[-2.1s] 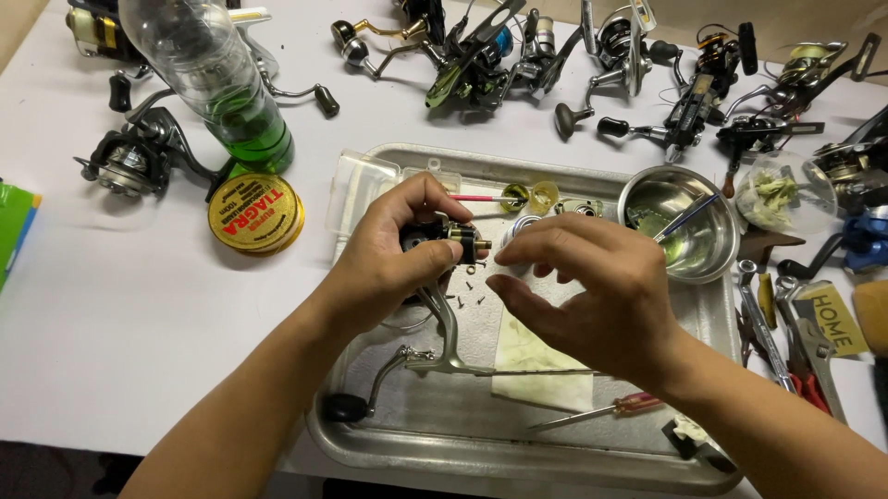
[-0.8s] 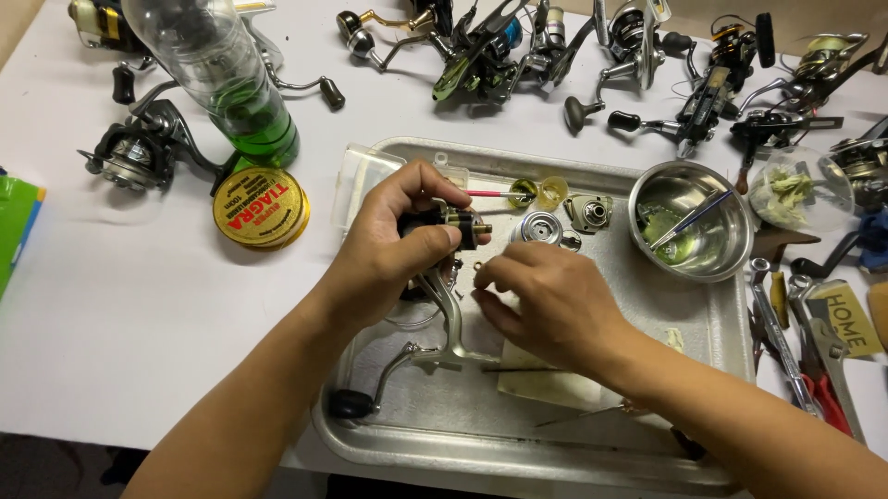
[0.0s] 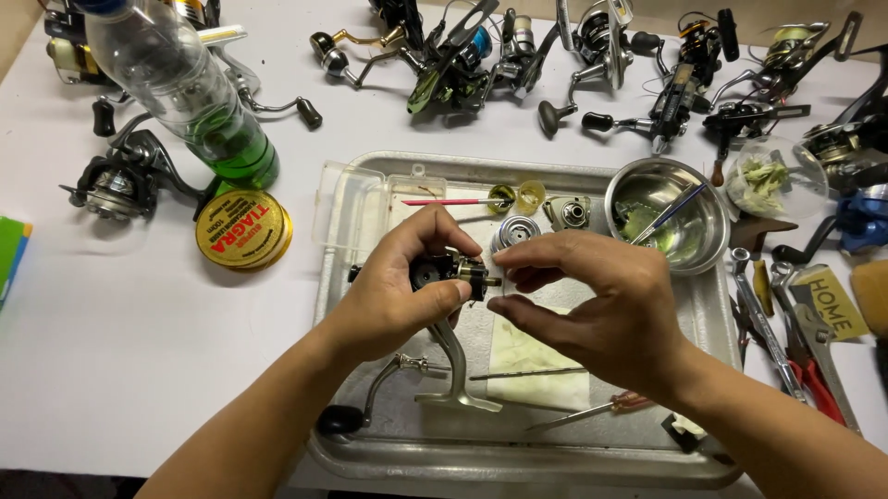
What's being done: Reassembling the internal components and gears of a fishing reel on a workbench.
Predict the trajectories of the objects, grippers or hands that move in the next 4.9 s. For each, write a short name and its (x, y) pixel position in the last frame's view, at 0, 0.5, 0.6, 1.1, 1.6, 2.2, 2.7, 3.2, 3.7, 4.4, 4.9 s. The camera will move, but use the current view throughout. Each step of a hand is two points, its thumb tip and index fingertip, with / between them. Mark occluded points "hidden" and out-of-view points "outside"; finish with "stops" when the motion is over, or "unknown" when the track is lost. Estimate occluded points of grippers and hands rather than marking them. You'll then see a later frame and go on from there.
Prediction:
black reel body with silver foot: (436, 277) (438, 279) (440, 280) (453, 292) (483, 327) (487, 330) (494, 328) (507, 351) (514, 346) stops
brass pinion gear shaft: (493, 281) (491, 285) (495, 287) (509, 293) (542, 340) (546, 336) (554, 324) (559, 329) (545, 341) (562, 331) (558, 335)
left hand: (465, 286)/(468, 257) (465, 292)/(467, 263) (469, 295)/(469, 265) (482, 316)/(485, 272) (511, 359)/(517, 308) (526, 364)/(522, 309) (532, 354)/(519, 301) (512, 305)/(543, 341) (534, 367)/(541, 336) (546, 375)/(539, 318) (547, 366)/(546, 321)
right hand: (489, 303)/(499, 264) (665, 216)/(669, 179) (670, 230)/(664, 191) (666, 220)/(668, 190) (594, 346)/(600, 325) (557, 348)/(557, 333) (557, 326)/(551, 331) (572, 330)/(563, 323) (556, 342)/(548, 331) (576, 332)/(565, 326) (568, 339)/(560, 331)

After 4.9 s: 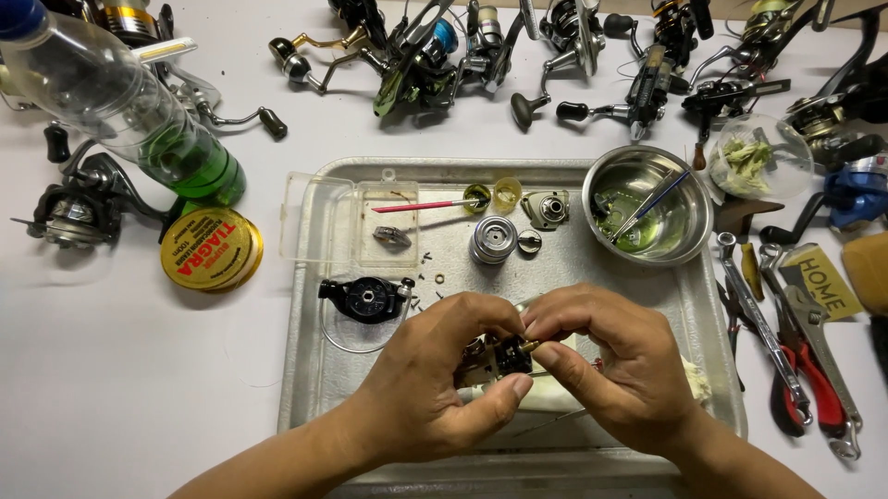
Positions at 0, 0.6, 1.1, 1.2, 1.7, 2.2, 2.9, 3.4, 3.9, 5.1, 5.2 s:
left hand: (520, 380)/(516, 332) (536, 382)/(518, 347) (526, 368)/(509, 345) (521, 365)/(501, 351) (524, 359)/(505, 349) (513, 361)/(495, 350) (524, 367)/(502, 338) (517, 370)/(494, 341) (508, 381)/(492, 348) (533, 383)/(509, 336) (536, 384)/(508, 336)
right hand: (541, 349)/(535, 340) (531, 364)/(527, 354) (522, 349)/(517, 344) (523, 350)/(517, 347) (526, 352)/(522, 346) (523, 351)/(521, 346) (530, 352)/(527, 347) (518, 358)/(528, 348) (521, 377)/(504, 366) (529, 356)/(528, 348) (531, 357)/(530, 349)

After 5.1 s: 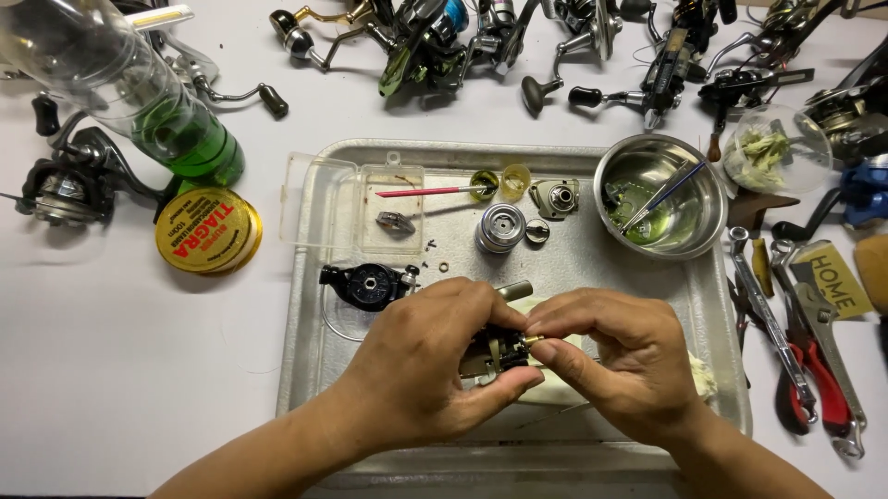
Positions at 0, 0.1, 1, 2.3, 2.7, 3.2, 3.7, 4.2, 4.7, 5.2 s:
black reel body with silver foot: (490, 352) (491, 352) (497, 353) (344, 397) (351, 394) (351, 408) (351, 421) stops
brass pinion gear shaft: (530, 340) (533, 340) (616, 294) (555, 312) (548, 317) (551, 335) (564, 360) (557, 346) (538, 304) (532, 302)
black round bearing collar: hidden hidden (625, 294) (564, 310) (557, 314) (557, 333) (572, 359) (563, 346) (538, 304) (532, 302)
silver cylindrical clutch bearing: hidden hidden (613, 293) (553, 312) (545, 317) (546, 335) (560, 360) (553, 347) hidden hidden
left hand: (541, 377)/(517, 328) (543, 378)/(516, 328) (524, 380)/(506, 339) (365, 385)/(351, 360) (373, 383)/(351, 351) (502, 384)/(500, 361) (523, 355)/(529, 340) (538, 359)/(549, 343) (520, 314)/(523, 309) (516, 316)/(512, 310)
right hand: (536, 349)/(535, 340) (539, 350)/(538, 341) (646, 295)/(642, 288) (579, 310)/(579, 310) (570, 313)/(566, 315) (569, 337)/(571, 325) (602, 360)/(577, 336) (602, 344)/(576, 329) (575, 312)/(567, 284) (542, 333)/(555, 295)

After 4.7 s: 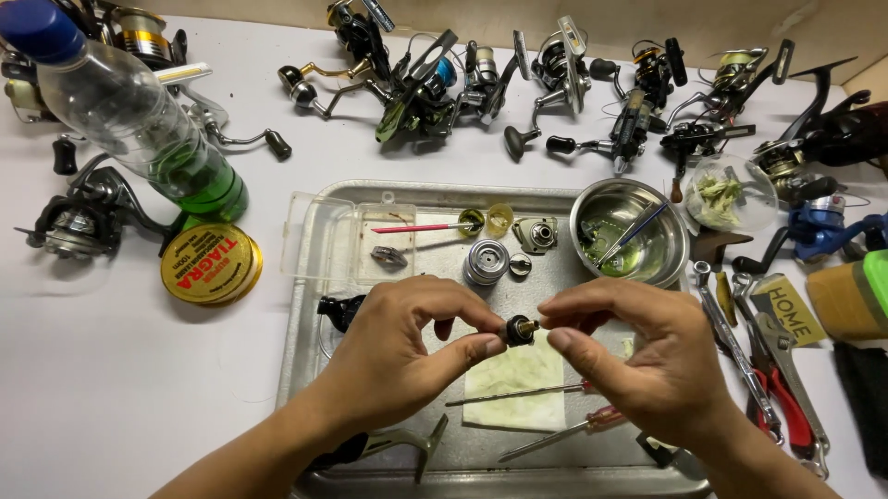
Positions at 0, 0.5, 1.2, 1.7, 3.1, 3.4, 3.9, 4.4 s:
brass pinion gear shaft: (519, 330) (514, 328) (512, 325) (509, 331) (507, 335) (460, 281) (431, 247) (444, 255)
black round bearing collar: (519, 330) (514, 328) (512, 325) (512, 331) (535, 333) (545, 291) (448, 290) hidden
silver cylindrical clutch bearing: hidden hidden hidden (500, 331) (498, 335) (456, 282) (428, 253) (440, 261)
left hand: (503, 339)/(506, 334) (499, 341)/(496, 335) (500, 338)/(496, 335) (496, 343)/(491, 330) (493, 345)/(488, 336) (442, 295)/(445, 285) (418, 268)/(421, 260) (432, 280)/(434, 276)
right hand: (552, 337)/(545, 312) (523, 357)/(535, 322) (524, 353)/(540, 330) (519, 356)/(521, 307) (535, 351)/(534, 316) (544, 313)/(551, 276) (455, 295)/(445, 270) (462, 289)/(464, 262)

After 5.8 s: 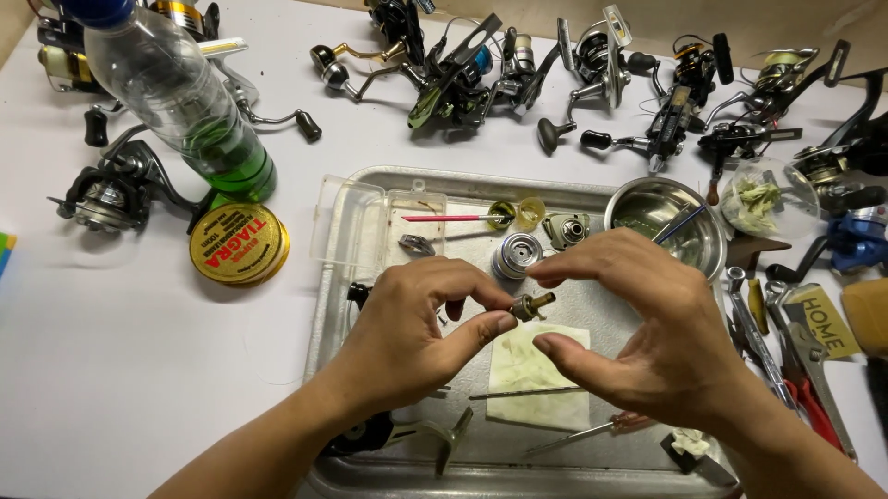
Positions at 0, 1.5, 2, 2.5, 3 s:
brass pinion gear shaft: (529, 306) (537, 321) (498, 280) (474, 244) (475, 248)
silver cylindrical clutch bearing: (524, 308) (554, 323) (574, 317) (483, 291) (478, 292)
left hand: (515, 318)/(513, 312) (523, 329)/(518, 322) (484, 294)/(483, 287) (458, 260)/(455, 250) (458, 263)/(455, 255)
right hand: (540, 338)/(537, 274) (545, 340)/(551, 309) (567, 335)/(570, 304) (492, 289)/(501, 281) (480, 306)/(499, 276)

